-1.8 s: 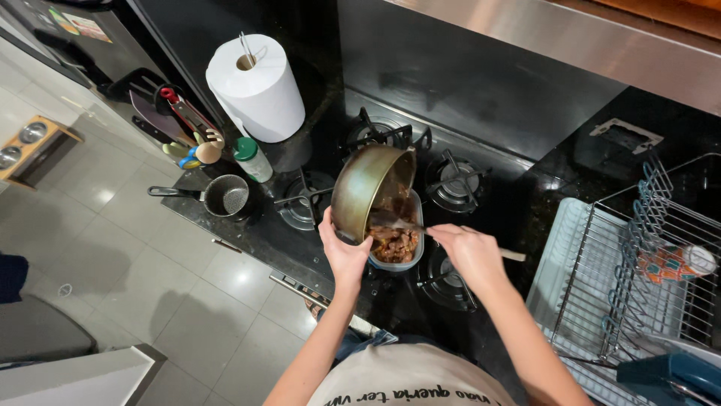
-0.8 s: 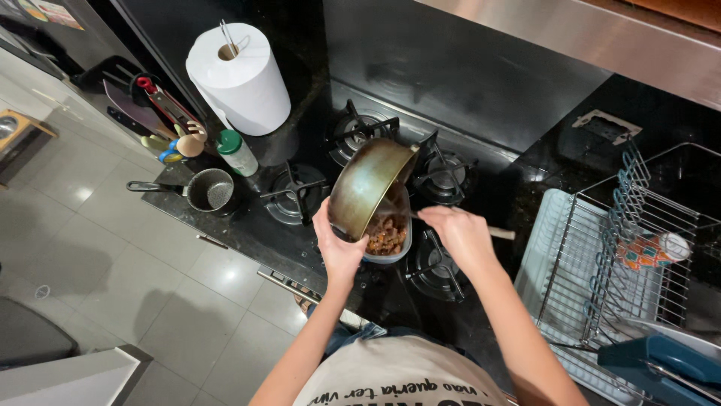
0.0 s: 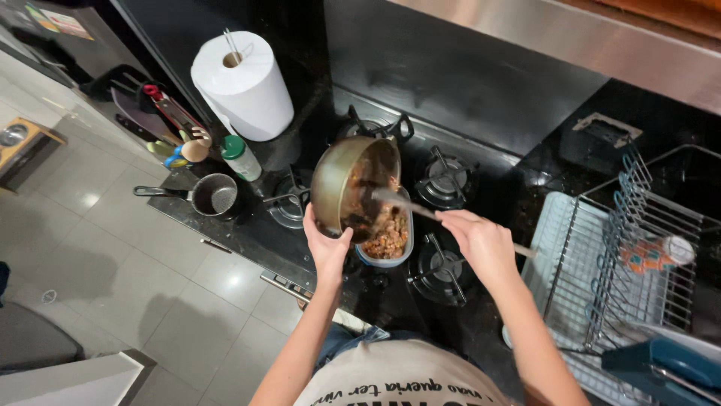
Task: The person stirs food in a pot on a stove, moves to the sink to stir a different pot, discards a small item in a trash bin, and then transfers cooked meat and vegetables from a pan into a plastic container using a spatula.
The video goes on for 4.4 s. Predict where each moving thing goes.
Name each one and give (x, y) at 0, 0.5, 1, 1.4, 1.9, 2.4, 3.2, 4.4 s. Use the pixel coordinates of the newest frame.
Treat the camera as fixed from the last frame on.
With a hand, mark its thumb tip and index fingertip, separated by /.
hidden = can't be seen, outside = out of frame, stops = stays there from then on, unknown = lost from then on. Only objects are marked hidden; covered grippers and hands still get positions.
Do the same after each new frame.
metal pot with black handles: (356, 188) (363, 193) (368, 194) (362, 193) (366, 195) (374, 194) (362, 184) (367, 191)
long gray spatula: (452, 222) (403, 212) (436, 202) (428, 234) (444, 205) (437, 201) (439, 226) (433, 229)
left hand: (350, 231)/(308, 202) (346, 238)/(318, 211) (348, 235)/(316, 206) (346, 234)/(308, 207) (352, 237)/(312, 207) (360, 235)/(324, 207) (350, 229)/(308, 201) (353, 235)/(316, 204)
right hand: (444, 223)/(435, 220) (389, 216)/(379, 212) (425, 210)/(416, 204) (418, 239)/(410, 239) (436, 209)/(424, 202) (424, 203)/(415, 195) (426, 229)/(420, 228) (423, 233)/(415, 231)

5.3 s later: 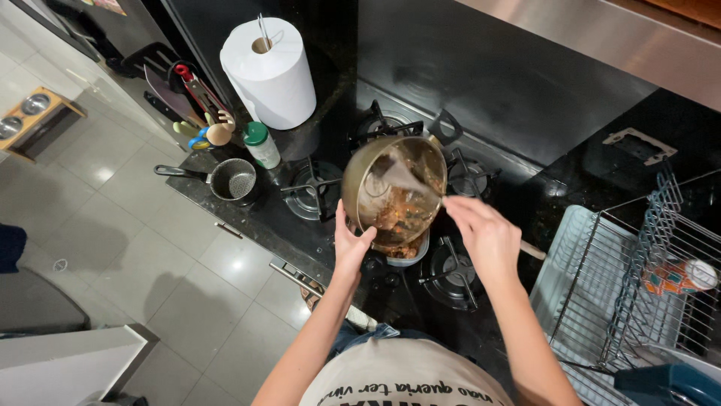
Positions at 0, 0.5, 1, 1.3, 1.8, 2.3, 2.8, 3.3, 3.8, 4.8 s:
metal pot with black handles: (394, 193) (392, 191) (386, 189) (395, 192) (399, 194) (393, 186) (394, 183) (395, 186) (399, 186) (409, 187)
long gray spatula: (462, 211) (456, 222) (464, 227) (459, 204) (454, 210) (474, 219) (475, 229) (462, 234) (465, 234) (484, 229)
left hand: (376, 231)/(340, 197) (373, 229)/(337, 199) (370, 231)/(333, 201) (377, 232)/(342, 201) (375, 231)/(344, 199) (376, 231)/(340, 190) (374, 231)/(340, 187) (377, 232)/(345, 188) (380, 232)/(350, 182) (383, 233)/(359, 180)
right hand: (451, 212)/(442, 207) (445, 226)/(434, 221) (454, 229)/(444, 227) (443, 207)/(435, 203) (440, 214)/(430, 210) (462, 222)/(453, 221) (458, 230)/(453, 229) (450, 231)/(442, 229) (446, 233)/(436, 231) (465, 226)/(456, 224)

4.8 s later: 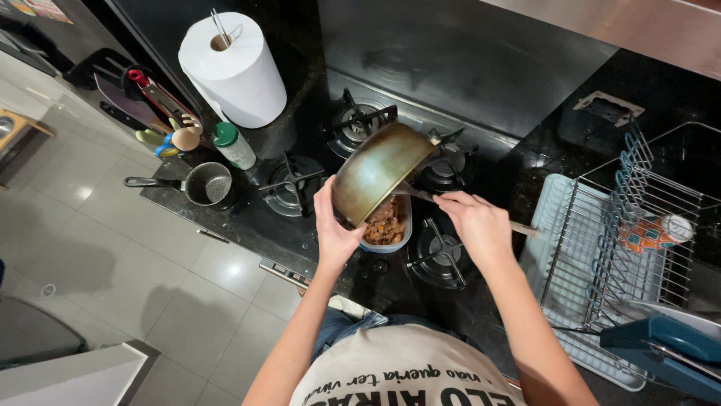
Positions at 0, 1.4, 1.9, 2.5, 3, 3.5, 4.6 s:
metal pot with black handles: (382, 174) (370, 169) (351, 158) (339, 162) (340, 164) (339, 164) (365, 168)
long gray spatula: (462, 208) (465, 225) (461, 234) (455, 233) (453, 230) (449, 221) (449, 192)
left hand: (362, 223)/(330, 172) (353, 219)/(319, 170) (340, 210)/(299, 163) (332, 213)/(287, 172) (332, 215)/(290, 175) (332, 217)/(288, 177) (351, 220)/(312, 174)
right hand: (443, 207)/(434, 206) (449, 224)/(440, 226) (444, 233)/(440, 235) (443, 234)/(435, 233) (442, 230)/(434, 229) (442, 220)/(430, 219) (436, 194)/(426, 190)

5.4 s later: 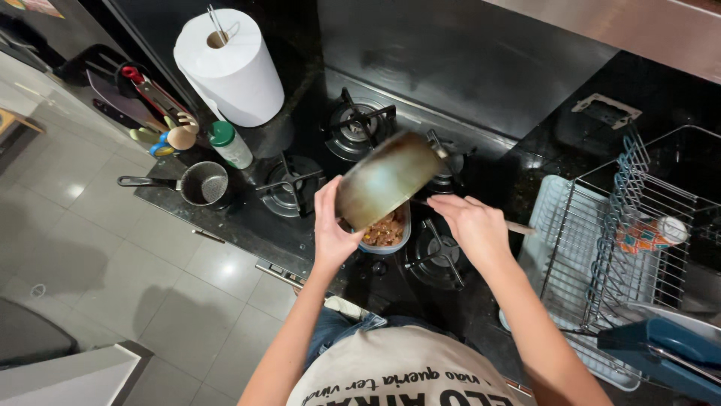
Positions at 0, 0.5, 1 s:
metal pot with black handles: (386, 180) (375, 171) (368, 186)
long gray spatula: (462, 212) (466, 224) (440, 218)
left hand: (365, 225)/(339, 174) (352, 217)/(324, 166) (351, 230)/(317, 196)
right hand: (441, 209)/(428, 208) (448, 221)/(438, 223) (455, 231)/(451, 226)

